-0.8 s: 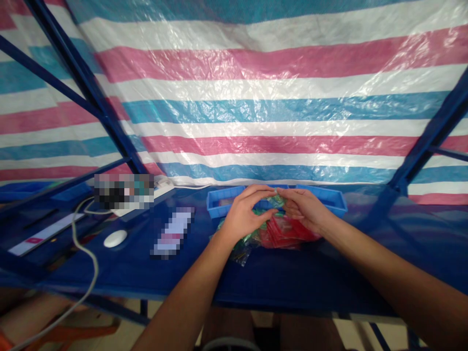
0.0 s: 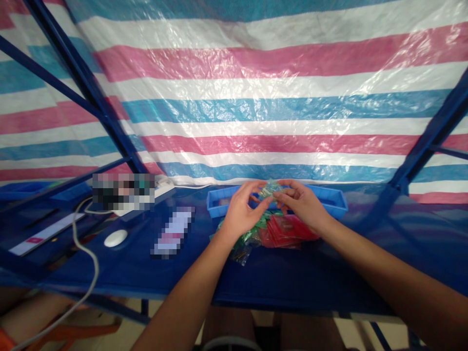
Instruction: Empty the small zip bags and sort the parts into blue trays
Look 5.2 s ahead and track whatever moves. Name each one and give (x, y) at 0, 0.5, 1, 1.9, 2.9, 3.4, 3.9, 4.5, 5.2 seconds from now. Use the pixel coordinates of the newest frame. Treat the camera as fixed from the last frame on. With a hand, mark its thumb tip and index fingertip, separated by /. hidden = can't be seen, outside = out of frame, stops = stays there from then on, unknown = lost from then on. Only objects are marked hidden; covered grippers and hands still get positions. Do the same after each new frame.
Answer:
small red zip bag: hidden hidden hidden hidden hidden (282, 221) (278, 198) (269, 186) (271, 186)
left hand: (272, 202)/(269, 185) (269, 199)/(272, 194) (276, 207)/(277, 189) (265, 192)/(267, 191) (265, 198)/(266, 204) (266, 198)/(266, 203) (278, 207)/(276, 193) (271, 197)/(267, 190) (270, 196)/(272, 192)
right hand: (275, 196)/(276, 187) (278, 189)/(273, 192) (277, 190)/(277, 196) (271, 206)/(265, 194) (273, 233)/(277, 222) (275, 222)/(273, 225) (284, 186)/(277, 187) (278, 192)/(276, 189) (273, 198)/(267, 195)

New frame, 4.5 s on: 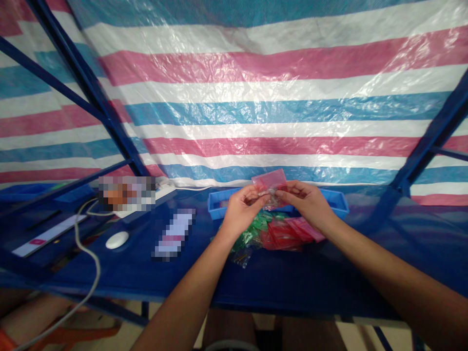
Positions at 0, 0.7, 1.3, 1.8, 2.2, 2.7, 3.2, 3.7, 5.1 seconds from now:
small red zip bag: (270, 187) (273, 187) (271, 193) (275, 190) (278, 192) (278, 190) (276, 196) (305, 174) (275, 198)
left hand: (272, 199)/(268, 191) (271, 198)/(274, 193) (264, 192)/(265, 188) (270, 199)/(273, 195) (268, 196)/(269, 192) (275, 202)/(277, 196) (271, 198)/(273, 200) (275, 205)/(278, 200) (268, 207)/(263, 181)
right hand: (279, 194)/(277, 191) (274, 199)/(268, 197) (276, 196)/(277, 197) (282, 189)/(275, 194) (275, 196)/(274, 192) (279, 193)/(273, 199) (278, 194)/(277, 191) (309, 170)/(311, 171) (281, 202)/(282, 201)

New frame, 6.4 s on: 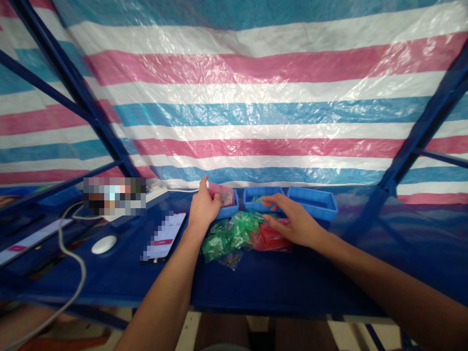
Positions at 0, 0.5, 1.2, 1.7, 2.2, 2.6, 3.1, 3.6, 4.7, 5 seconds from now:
small red zip bag: (222, 195) (223, 198) (216, 207) stops
left hand: (216, 195)/(206, 177) (220, 198)/(214, 181) (228, 200)/(224, 207) (234, 200)/(226, 207) (262, 211)/(258, 189) (264, 213)/(261, 192) (260, 211)/(270, 205) (272, 224)/(273, 198) (261, 211)/(263, 207) (270, 221)/(264, 192)
right hand: (268, 219)/(260, 202) (268, 218)/(260, 202) (265, 225)/(256, 215) (262, 232)/(252, 229) (270, 204)/(268, 200) (268, 210)/(271, 201) (273, 201)/(269, 198) (272, 205)/(270, 192) (273, 198)/(272, 198) (271, 204)/(270, 195)

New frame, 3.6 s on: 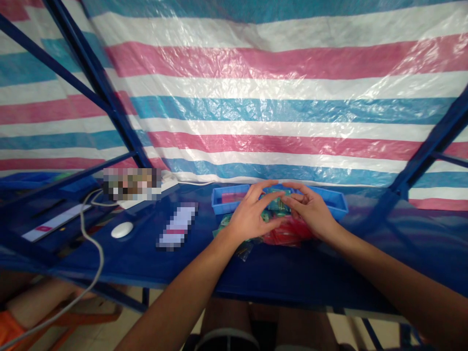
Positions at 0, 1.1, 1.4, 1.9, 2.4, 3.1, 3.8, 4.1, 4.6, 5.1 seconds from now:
left hand: (285, 218)/(287, 194) (274, 205)/(276, 202) (283, 215)/(278, 187) (275, 204)/(273, 192) (274, 209)/(282, 202) (280, 212)/(285, 199) (268, 198)/(268, 199) (265, 195)/(266, 197) (273, 203)/(277, 199) (275, 203)/(275, 188)
right hand: (285, 200)/(283, 188) (287, 193)/(285, 193) (284, 199)/(283, 191) (284, 199)/(282, 205) (285, 194)/(293, 210) (288, 194)/(284, 187) (283, 202)/(279, 199) (270, 234)/(263, 236) (277, 211)/(270, 208) (282, 201)/(284, 194)

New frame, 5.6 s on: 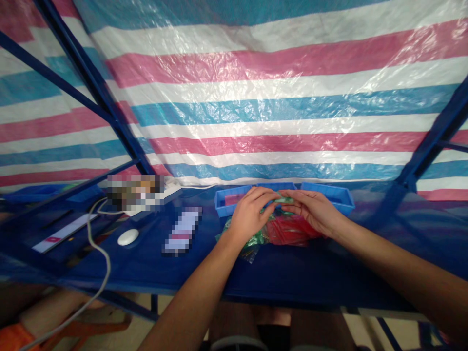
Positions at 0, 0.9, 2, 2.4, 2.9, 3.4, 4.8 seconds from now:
small green zip bag: (283, 201) (281, 198) (285, 195) (273, 194) (280, 195) (277, 200) hidden
left hand: (277, 205)/(283, 199) (274, 202)/(276, 194) (279, 203)/(280, 194) (273, 197)/(275, 192) (280, 204)/(280, 192) (279, 203)/(280, 196) (284, 210)/(283, 193)
right hand: (289, 192)/(283, 194) (290, 190)/(291, 206) (288, 195)/(293, 194) (287, 194)/(288, 190) (288, 195)/(290, 193) (285, 201)/(282, 190) (286, 202)/(282, 200)

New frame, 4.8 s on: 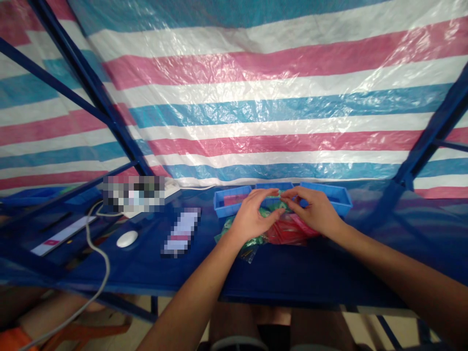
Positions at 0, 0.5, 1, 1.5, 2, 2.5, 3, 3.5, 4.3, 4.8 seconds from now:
small green zip bag: (273, 204) (272, 202) (278, 197) (280, 202) (274, 198) (281, 201) stops
left hand: (282, 211)/(281, 193) (277, 205)/(274, 184) (276, 206)/(281, 200) (285, 217)/(283, 194) (279, 205)/(277, 205) (276, 208)/(283, 201) (284, 211)/(279, 190) (275, 204)/(277, 199) (277, 207)/(284, 202) (278, 205)/(278, 193)
right hand: (284, 202)/(280, 200) (281, 202)/(280, 191) (284, 195)/(280, 193) (286, 195)/(283, 190) (283, 199)/(280, 196) (285, 195)/(279, 191) (285, 197)/(281, 192) (289, 188)/(291, 205) (287, 192)/(295, 207) (284, 200)/(280, 195)

